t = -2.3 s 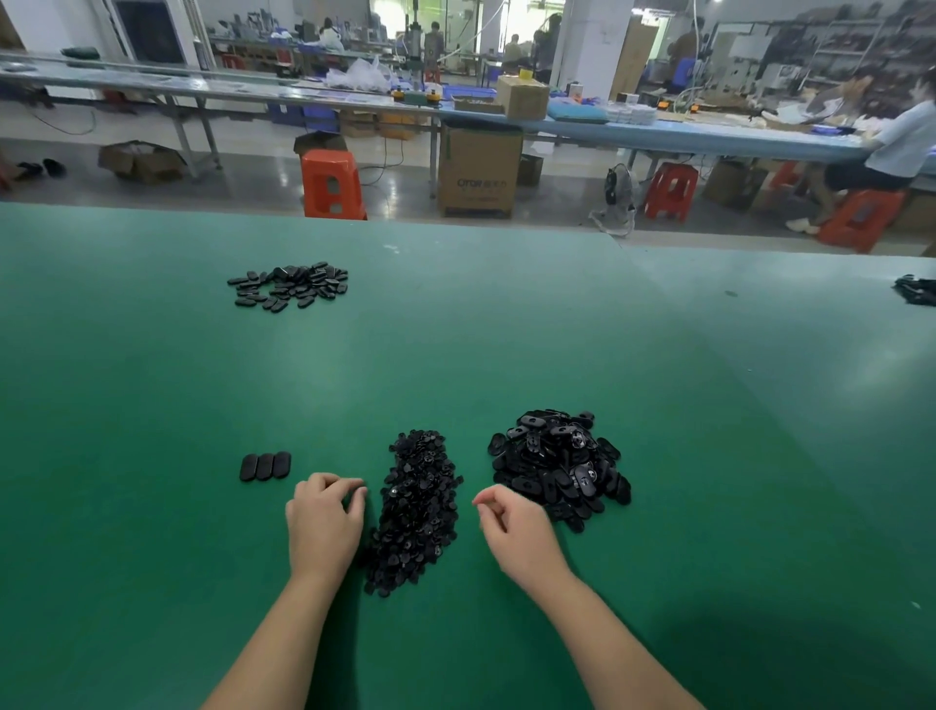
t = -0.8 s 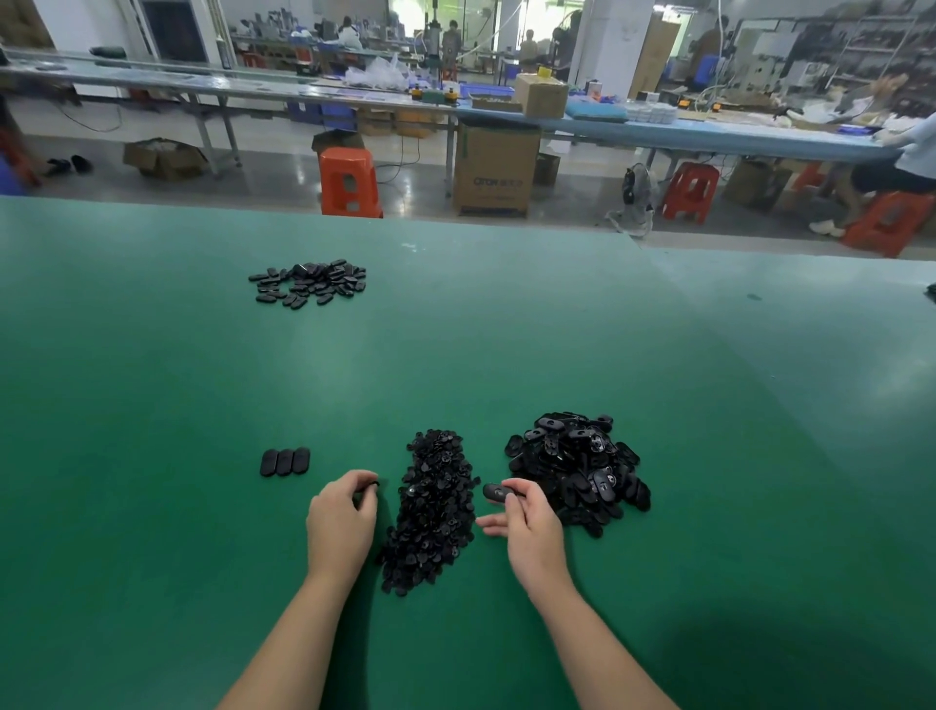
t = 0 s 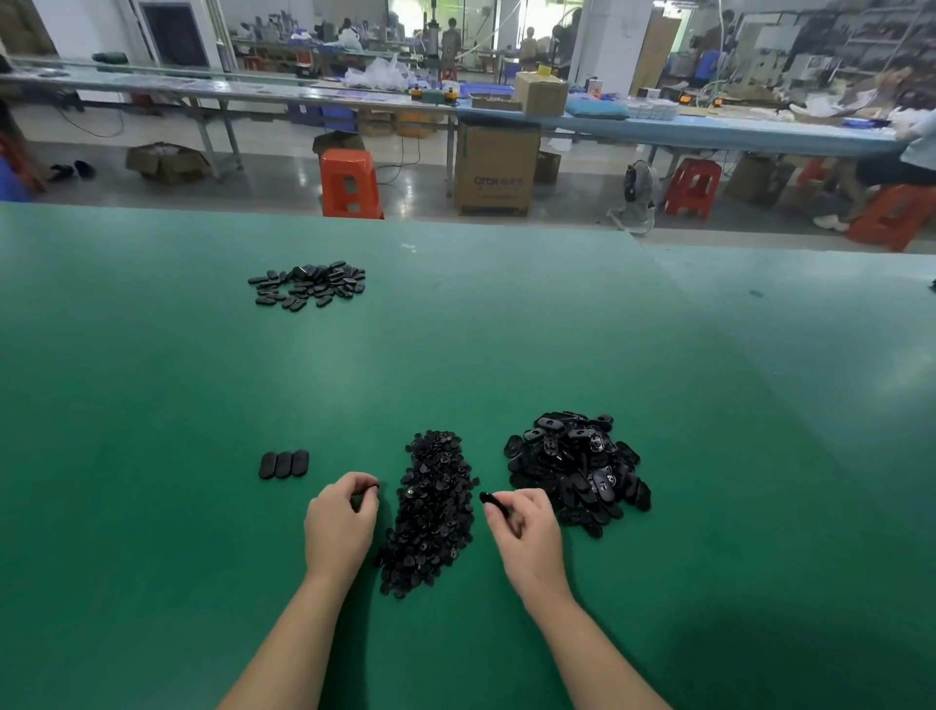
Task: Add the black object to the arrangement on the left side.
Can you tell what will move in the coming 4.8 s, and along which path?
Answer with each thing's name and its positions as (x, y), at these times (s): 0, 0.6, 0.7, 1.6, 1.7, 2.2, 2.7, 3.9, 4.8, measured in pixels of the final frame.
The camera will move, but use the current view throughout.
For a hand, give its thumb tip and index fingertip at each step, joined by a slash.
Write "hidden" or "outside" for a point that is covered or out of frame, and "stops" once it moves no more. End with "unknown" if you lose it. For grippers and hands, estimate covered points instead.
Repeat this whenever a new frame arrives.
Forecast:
black oval plastic shell: (494, 502) (493, 506) (496, 503) (504, 496) (505, 496) (502, 496) (496, 498) (496, 496) (336, 472)
small black plastic button: (371, 487) (368, 475) (368, 470) (495, 492) (496, 493) hidden hidden hidden hidden
left hand: (370, 492)/(378, 487) (367, 481)/(372, 471) (366, 476)/(371, 466) (489, 497)/(495, 498) (490, 498)/(496, 498) (496, 498)/(492, 497) (489, 500)/(492, 499) (484, 494)/(491, 478) (345, 503)/(324, 485)
right hand: (488, 506)/(486, 502) (504, 502)/(496, 496) (508, 500)/(501, 497) (508, 501)/(494, 494) (508, 501)/(494, 494) (512, 503)/(493, 498) (498, 503)/(488, 499) (502, 497)/(493, 486) (500, 496)/(492, 492)

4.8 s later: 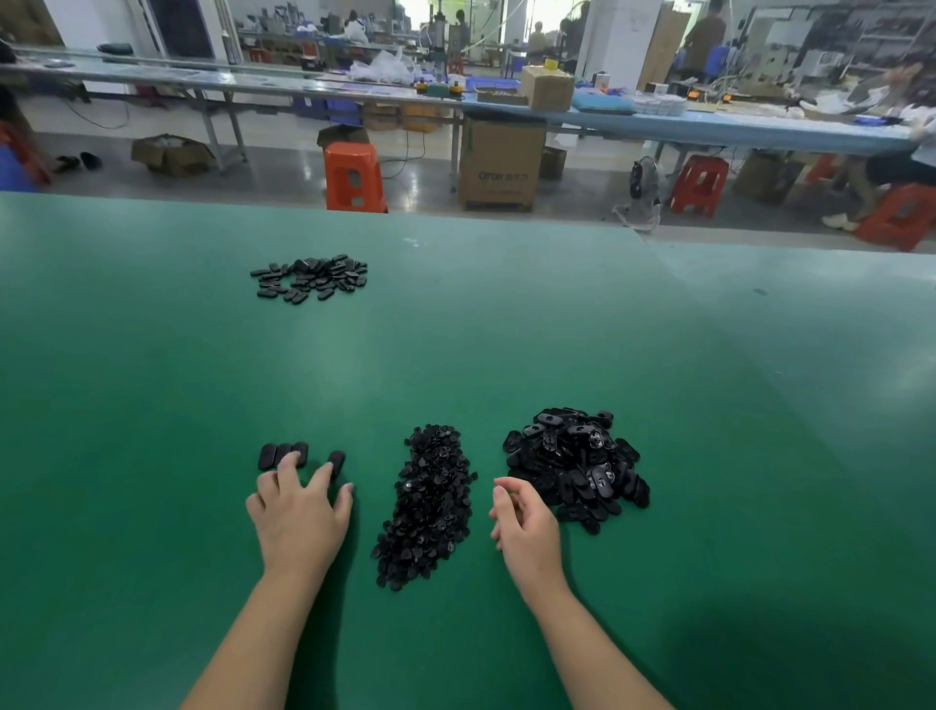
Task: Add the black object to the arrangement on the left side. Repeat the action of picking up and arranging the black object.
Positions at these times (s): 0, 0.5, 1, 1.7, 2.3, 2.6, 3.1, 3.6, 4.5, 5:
black oval plastic shell: (266, 457) (250, 454) (255, 439) stops
black oval plastic shell: (300, 454) (284, 449) (287, 437) stops
black oval plastic shell: (335, 464) (301, 448) (303, 439) stops
black oval plastic shell: hidden hidden hidden hidden hidden hidden hidden (540, 501) (484, 497) (485, 493)
left hand: (343, 495)/(323, 477) (325, 471)/(288, 449) (323, 463)/(289, 440) (382, 483)/(397, 469) (392, 478)/(398, 472) (387, 478)/(389, 463) (372, 483)/(375, 480) (370, 482)/(373, 481) (364, 481)/(364, 459) (361, 479)/(365, 462)
right hand: (497, 490)/(489, 487) (496, 491)/(487, 490) (496, 489)/(485, 493) (492, 490)/(483, 503) (487, 509)/(472, 508) (531, 488)/(524, 475) (537, 490)/(543, 468) (537, 491)/(548, 477) (483, 506)/(483, 478) (496, 505)/(488, 492)

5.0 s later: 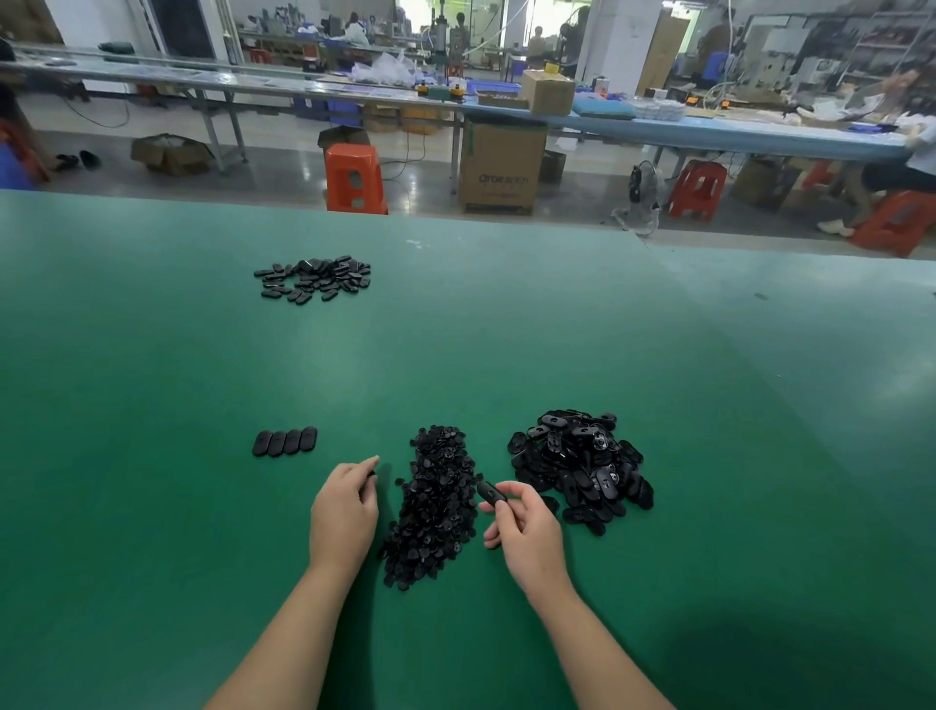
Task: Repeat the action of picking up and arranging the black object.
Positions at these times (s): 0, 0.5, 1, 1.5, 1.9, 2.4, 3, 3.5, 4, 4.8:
black oval plastic shell: (491, 493) (488, 497) (488, 497) (498, 493) (498, 495) (499, 495) (502, 494) (505, 496) (506, 495) (354, 466)
small black plastic button: (371, 473) (367, 471) (431, 466) hidden hidden hidden hidden hidden hidden hidden
left hand: (368, 479)/(371, 463) (365, 475)/(373, 473) (427, 472)/(430, 468) (481, 490)/(488, 490) (481, 491)/(484, 492) (489, 502)/(485, 498) (487, 494)/(489, 495) (491, 496)/(488, 499) (487, 497)/(499, 489) (354, 481)/(342, 468)

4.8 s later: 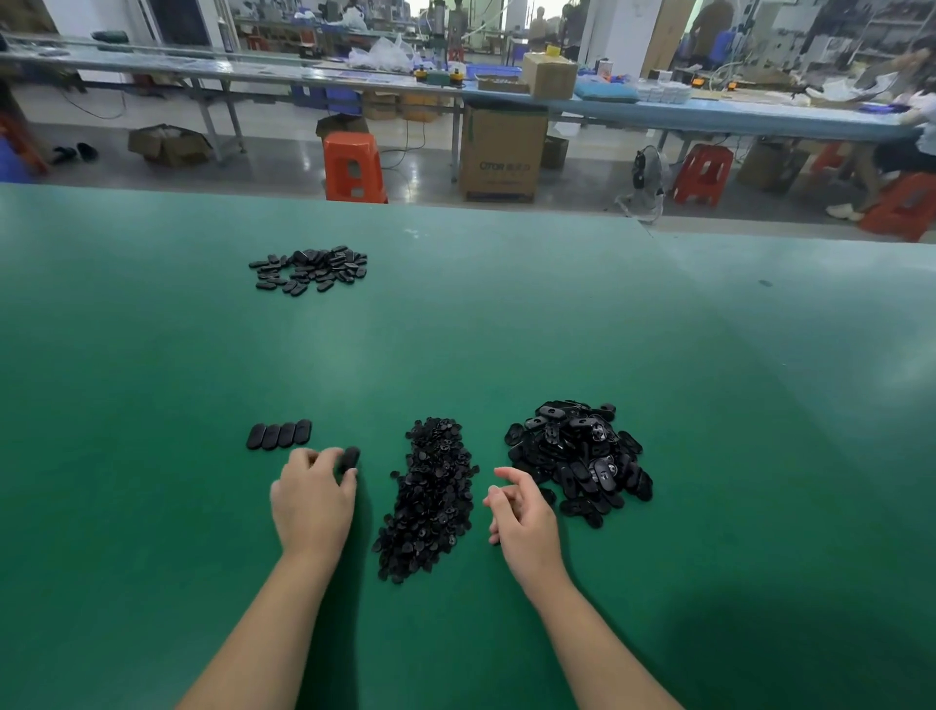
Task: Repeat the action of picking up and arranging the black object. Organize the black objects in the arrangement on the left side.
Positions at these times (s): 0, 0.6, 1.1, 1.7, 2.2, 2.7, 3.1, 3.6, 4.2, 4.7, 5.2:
black oval plastic shell: (348, 460) (319, 429) (311, 431) stops
black oval plastic shell: hidden hidden hidden hidden hidden (522, 504) (524, 505) (516, 513) (513, 514) (513, 509) (498, 484)
left hand: (349, 474)/(336, 461) (344, 454)/(315, 433) (342, 453)/(335, 442) (387, 486)/(397, 475) (381, 478)/(384, 477) (369, 470)/(372, 479) (369, 469)/(372, 477) (370, 470)/(373, 479) (370, 472)/(374, 481) (367, 471)/(369, 485) (374, 467)/(372, 477)
right hand: (491, 488)/(490, 474) (488, 493)/(484, 483) (489, 494)/(482, 485) (484, 499)/(476, 498) (539, 486)/(540, 479) (521, 502)/(528, 505) (523, 499)/(530, 491) (511, 508)/(516, 503) (514, 518)/(518, 513) (515, 506)/(515, 494) (501, 498)/(498, 475)

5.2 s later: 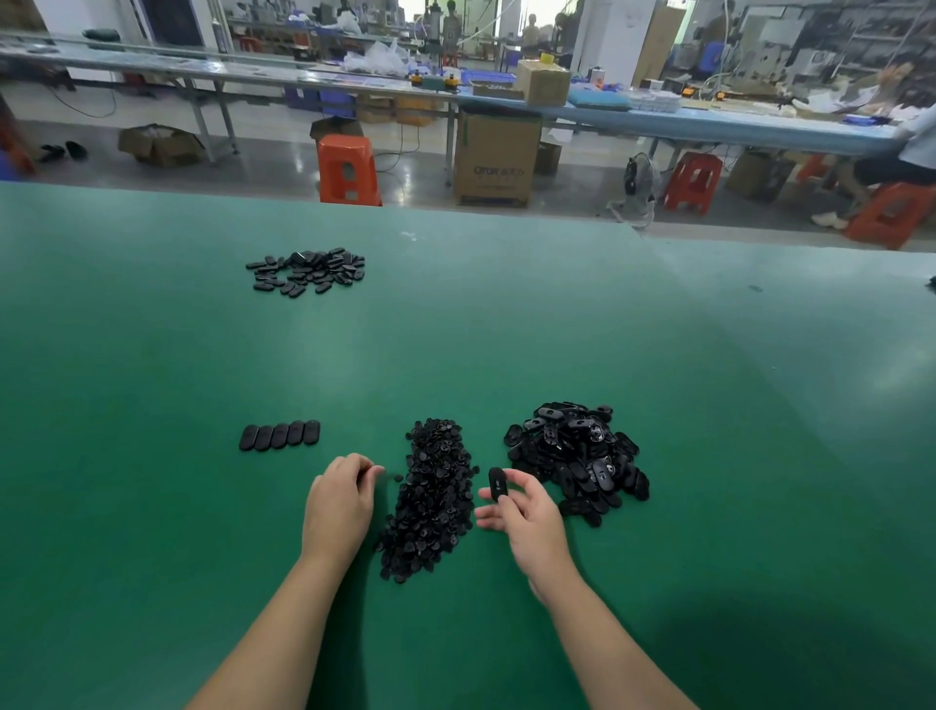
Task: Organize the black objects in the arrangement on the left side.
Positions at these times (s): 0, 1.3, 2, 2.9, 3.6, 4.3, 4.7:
black oval plastic shell: (499, 485) (488, 494) (488, 493) (491, 493) (494, 493) (494, 491) (376, 450)
small black plastic button: (374, 471) (480, 484) hidden hidden hidden hidden hidden
left hand: (376, 468)/(374, 478) (470, 484)/(480, 486) (470, 480)/(477, 483) (484, 495)/(483, 498) (487, 493)/(486, 495) (480, 489)/(494, 474) (373, 455)/(368, 449)
right hand: (501, 498)/(499, 475) (496, 498)/(486, 493) (497, 500)/(486, 494) (493, 498)/(490, 498) (496, 499)/(493, 497) (498, 494)/(496, 496) (495, 493)/(488, 495)

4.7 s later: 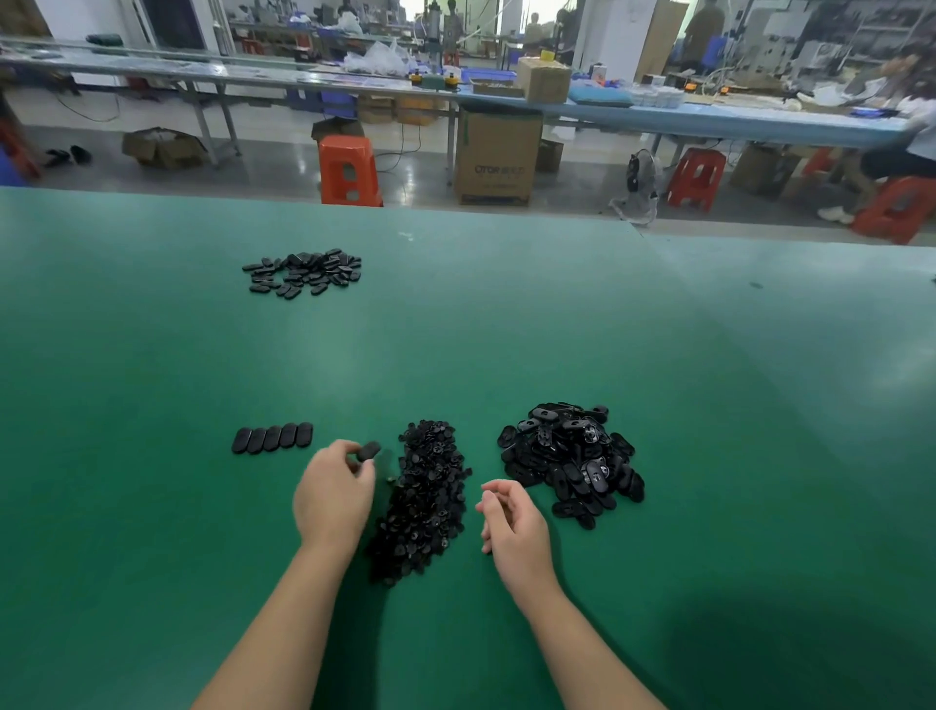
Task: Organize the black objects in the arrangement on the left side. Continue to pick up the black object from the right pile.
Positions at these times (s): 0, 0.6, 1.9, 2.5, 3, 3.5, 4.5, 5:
black oval plastic shell: (367, 452) (338, 444) (310, 434) stops
black oval plastic shell: hidden hidden hidden hidden (570, 509) (553, 490) (497, 486) (498, 484)
left hand: (364, 457)/(359, 451) (350, 463)/(333, 444) (381, 468)/(384, 468) (380, 471)/(380, 475) (378, 473)/(379, 476) (377, 472)/(378, 477) (365, 468)/(370, 457) (363, 464)/(375, 452)
right hand: (487, 495)/(479, 497) (484, 497)/(476, 501) (480, 502)/(472, 506) (537, 497)/(529, 491) (567, 508)/(568, 497) (553, 496)/(547, 484) (500, 496)/(495, 478) (500, 495)/(495, 486)

